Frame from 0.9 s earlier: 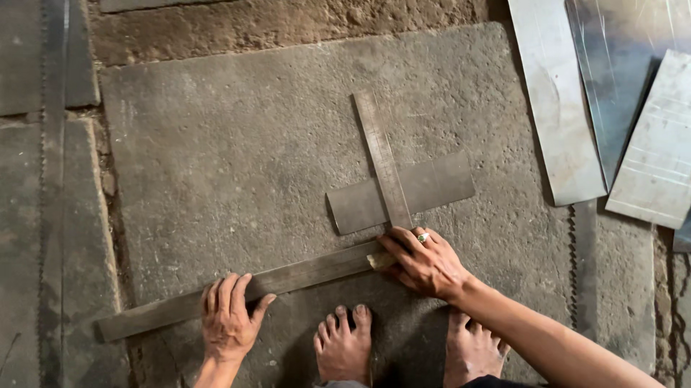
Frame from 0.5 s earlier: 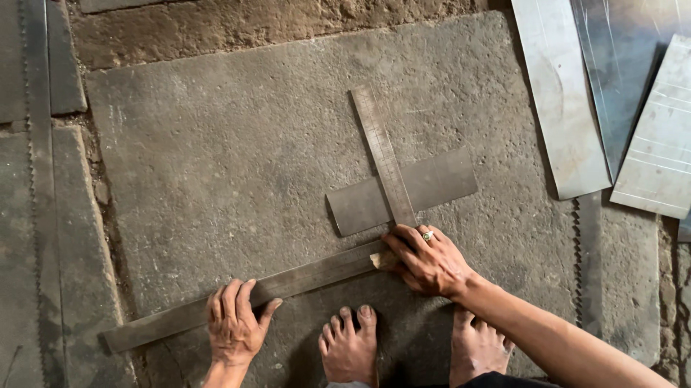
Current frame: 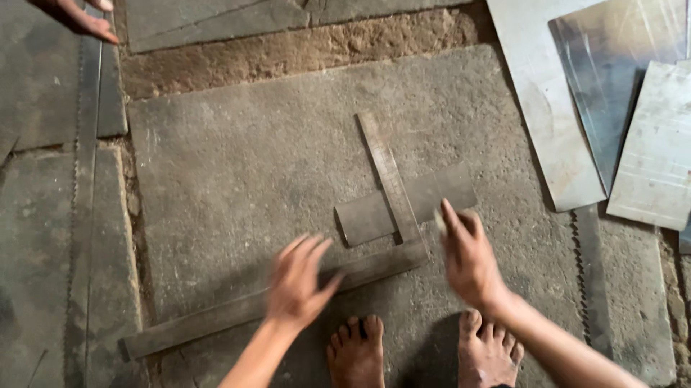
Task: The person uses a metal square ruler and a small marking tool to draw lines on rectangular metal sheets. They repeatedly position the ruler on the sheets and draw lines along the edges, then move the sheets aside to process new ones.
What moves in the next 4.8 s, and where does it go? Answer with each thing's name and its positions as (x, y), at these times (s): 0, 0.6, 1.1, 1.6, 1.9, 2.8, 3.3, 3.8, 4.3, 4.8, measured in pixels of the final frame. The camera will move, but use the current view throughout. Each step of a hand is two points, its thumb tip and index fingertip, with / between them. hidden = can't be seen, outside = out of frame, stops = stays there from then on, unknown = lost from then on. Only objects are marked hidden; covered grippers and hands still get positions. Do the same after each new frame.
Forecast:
metal L-shaped square ruler: (351, 274) (309, 291) (313, 285) (309, 293) (308, 293) (294, 294) (302, 287) (286, 296) (289, 301) (285, 296)
small marking tool: (442, 223) (427, 242) (408, 234) (367, 277) (367, 276) (389, 253) (401, 239) (337, 292) (346, 293) (337, 288)
left hand: (346, 275)/(327, 237) (407, 249)/(389, 178) (282, 308)/(258, 280) (273, 319)/(248, 299) (274, 320)/(249, 299) (372, 246)/(357, 180) (282, 290)/(255, 265) (230, 324)/(207, 303) (245, 327)/(217, 307) (243, 319)/(215, 296)
right hand: (433, 235)/(430, 201) (439, 257)/(426, 214) (408, 258)/(400, 234) (373, 289)/(368, 258) (373, 289)/(367, 258) (399, 242)/(387, 189) (401, 255)/(398, 234) (354, 294)/(330, 261) (358, 299)/(340, 265) (344, 295)/(332, 255)

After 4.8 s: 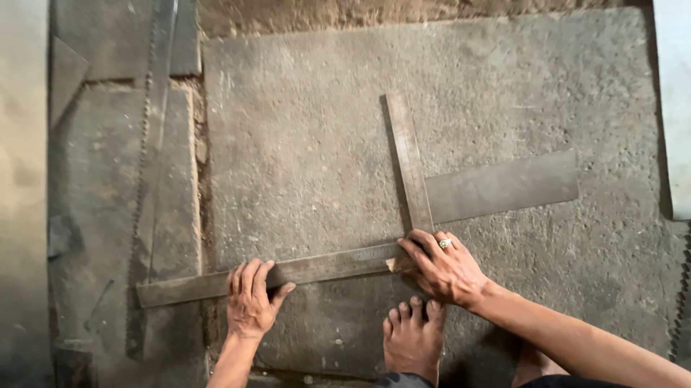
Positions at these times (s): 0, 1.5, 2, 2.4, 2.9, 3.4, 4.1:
metal L-shaped square ruler: (343, 264) (307, 275) (343, 275) (408, 166) (400, 155) (402, 186) (405, 236)
small dark rectangular metal sheet: (494, 188) (494, 188) (498, 179) outside outside stops
small marking tool: (399, 264) (541, 232) (534, 170) outside (597, 238) (606, 258) hidden
left hand: (298, 280)/(272, 254) (405, 257)/(378, 191) (423, 234)/(411, 200) (424, 233)/(412, 199) (380, 175)/(368, 135) (355, 123)/(345, 92) (434, 84)/(409, 59)
right hand: (404, 272)/(399, 230) (544, 246)/(537, 224) (520, 201)/(545, 162) outside (614, 239)/(630, 213) (600, 260)/(630, 228) (680, 122)/outside

